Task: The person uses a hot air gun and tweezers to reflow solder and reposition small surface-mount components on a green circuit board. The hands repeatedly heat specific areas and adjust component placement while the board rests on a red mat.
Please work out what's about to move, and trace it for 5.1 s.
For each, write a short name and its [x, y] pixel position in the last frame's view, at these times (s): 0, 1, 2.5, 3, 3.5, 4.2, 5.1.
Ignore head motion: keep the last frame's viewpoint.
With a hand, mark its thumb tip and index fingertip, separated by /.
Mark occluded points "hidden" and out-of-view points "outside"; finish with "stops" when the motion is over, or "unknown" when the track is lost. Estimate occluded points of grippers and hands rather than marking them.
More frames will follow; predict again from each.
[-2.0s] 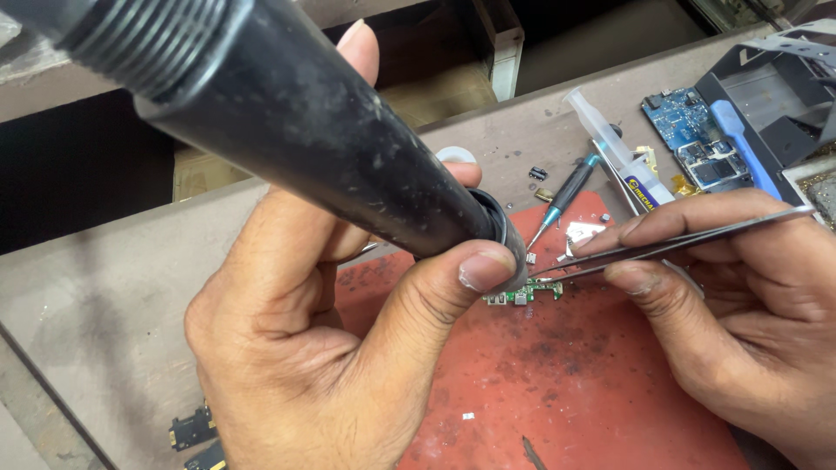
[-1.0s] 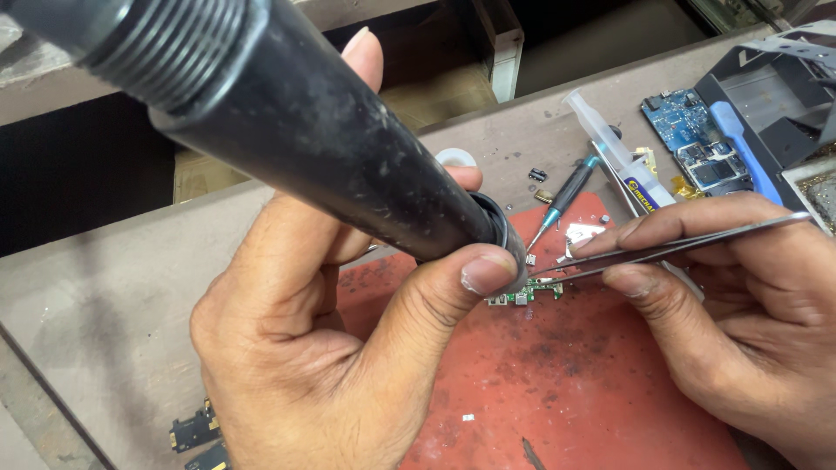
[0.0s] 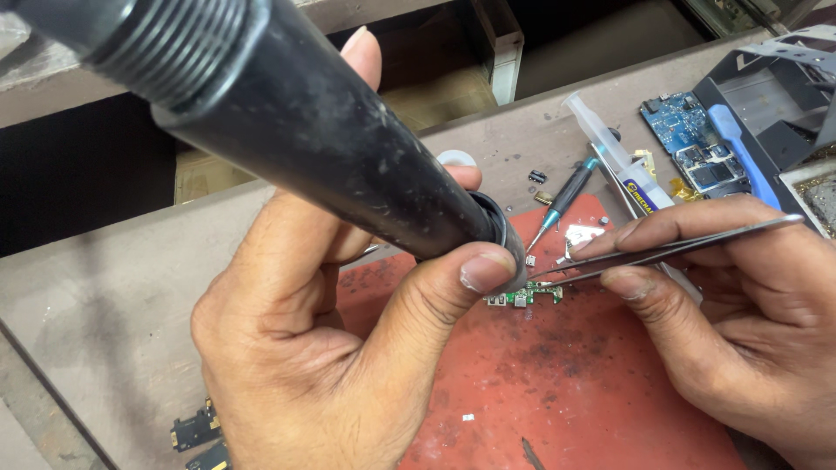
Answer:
black hot air gun: [324, 136] [323, 133] [340, 148] [361, 153] [336, 146] [301, 160] [258, 161]
metal tweezers: [666, 249] [673, 255] [686, 244] [691, 241] [698, 229] [706, 210] [735, 175]
left hand: [491, 245]/[413, 120] [494, 248]/[401, 107] [499, 263]/[426, 145] [522, 251]/[451, 151] [500, 258]/[427, 154] [503, 238]/[423, 145] [476, 228]/[362, 102]
right hand: [621, 271]/[633, 233] [634, 275]/[641, 242] [648, 255]/[674, 208] [654, 249]/[679, 204] [664, 237]/[695, 194] [681, 212]/[713, 176] [699, 173]/[716, 148]

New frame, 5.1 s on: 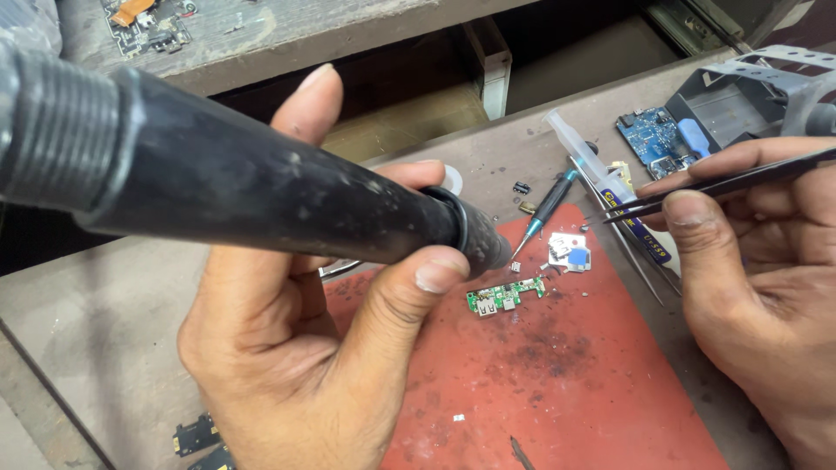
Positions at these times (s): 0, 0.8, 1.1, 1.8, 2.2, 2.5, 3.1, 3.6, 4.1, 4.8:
black hot air gun: [251, 185] [239, 172] [241, 174] [243, 175] [235, 176] [231, 169] [266, 162] [281, 165] [287, 176] [278, 172]
metal tweezers: [712, 188] [711, 190] [713, 191] [719, 186] [719, 185] [725, 180] [684, 194] [666, 200] [647, 212] [667, 204]
tiny dark surface-mount component: [584, 227] [590, 226] [591, 228] [604, 228] [590, 238] [578, 245] [549, 264] [526, 256] stops
left hand: [457, 245]/[348, 128] [442, 230]/[315, 104] [442, 231]/[314, 104] [439, 230]/[318, 108] [443, 233]/[313, 104] [445, 231]/[315, 97] [457, 234]/[357, 132] [461, 239]/[366, 133] [459, 248]/[368, 128] [453, 248]/[358, 129]
right hand: [678, 186]/[694, 162] [677, 200]/[699, 167] [676, 196]/[693, 172] [761, 160]/[751, 149] [770, 158]/[750, 181] [767, 153]/[746, 174] [680, 191]/[680, 168] [625, 211]/[636, 184] [603, 232]/[620, 208] [644, 216]/[650, 177]

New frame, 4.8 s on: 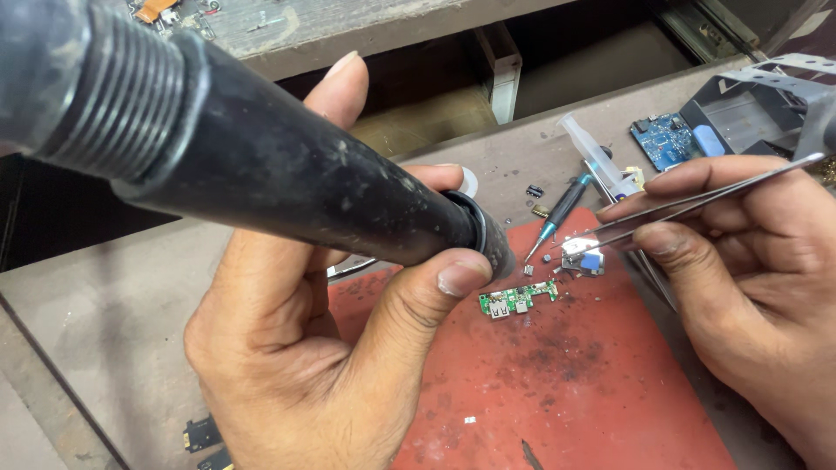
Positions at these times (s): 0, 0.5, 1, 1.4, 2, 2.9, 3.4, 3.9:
black hot air gun: [293, 170] [298, 167] [291, 166] [305, 170] [340, 158] [354, 164] stops
metal tweezers: [682, 208] [674, 210] [668, 213] [659, 233] [638, 239] [673, 229] [672, 228] [664, 230]
tiny dark surface-mount component: [546, 258] [546, 258] [548, 261] [524, 282] [511, 297] [518, 291] stops
left hand: [467, 250]/[374, 128] [474, 248]/[384, 125] [469, 249]/[373, 126] [476, 255]/[378, 121] [484, 254]/[361, 90] [488, 254]/[384, 110] [494, 262]/[377, 105] [496, 259]/[386, 104]
right hand: [657, 219]/[665, 180] [651, 224]/[651, 190] [643, 226]/[639, 198] [631, 254]/[632, 214] [613, 257]/[614, 218] [644, 250]/[653, 211] [643, 248]/[648, 214] [635, 255]/[639, 211]

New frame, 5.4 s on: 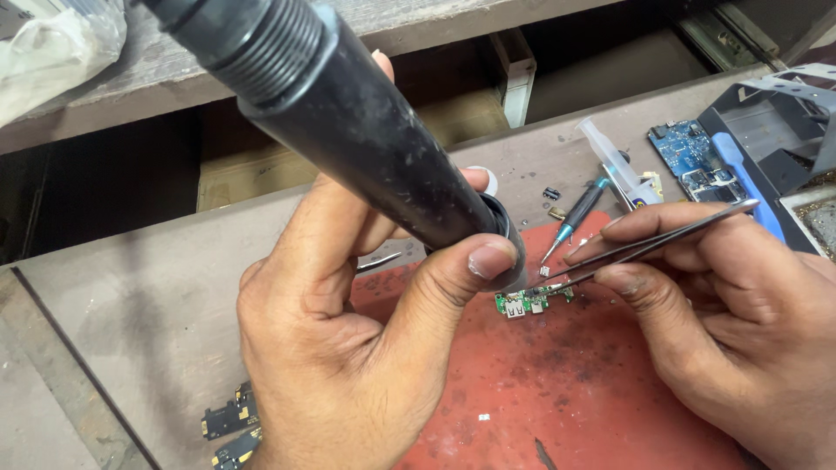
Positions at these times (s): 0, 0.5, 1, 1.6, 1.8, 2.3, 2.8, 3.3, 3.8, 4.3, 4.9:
black hot air gun: [363, 141] [366, 142] [368, 141] [374, 142] [373, 142] [377, 144] [389, 152] [401, 162] [401, 162] [399, 162] [361, 139]
left hand: [504, 240]/[390, 88] [500, 239]/[399, 96] [503, 239]/[408, 107] [502, 241]/[408, 103] [503, 239]/[408, 103] [503, 241]/[414, 108] [511, 248]/[442, 139] [511, 253]/[449, 146] [510, 254]/[447, 145] [511, 254]/[456, 155] [489, 237]/[392, 99]
right hand: [614, 259]/[626, 227] [615, 258]/[619, 219] [612, 259]/[618, 211] [620, 263]/[627, 217] [626, 268]/[631, 232] [623, 267]/[627, 236] [622, 264]/[628, 235] [620, 265]/[626, 236] stops

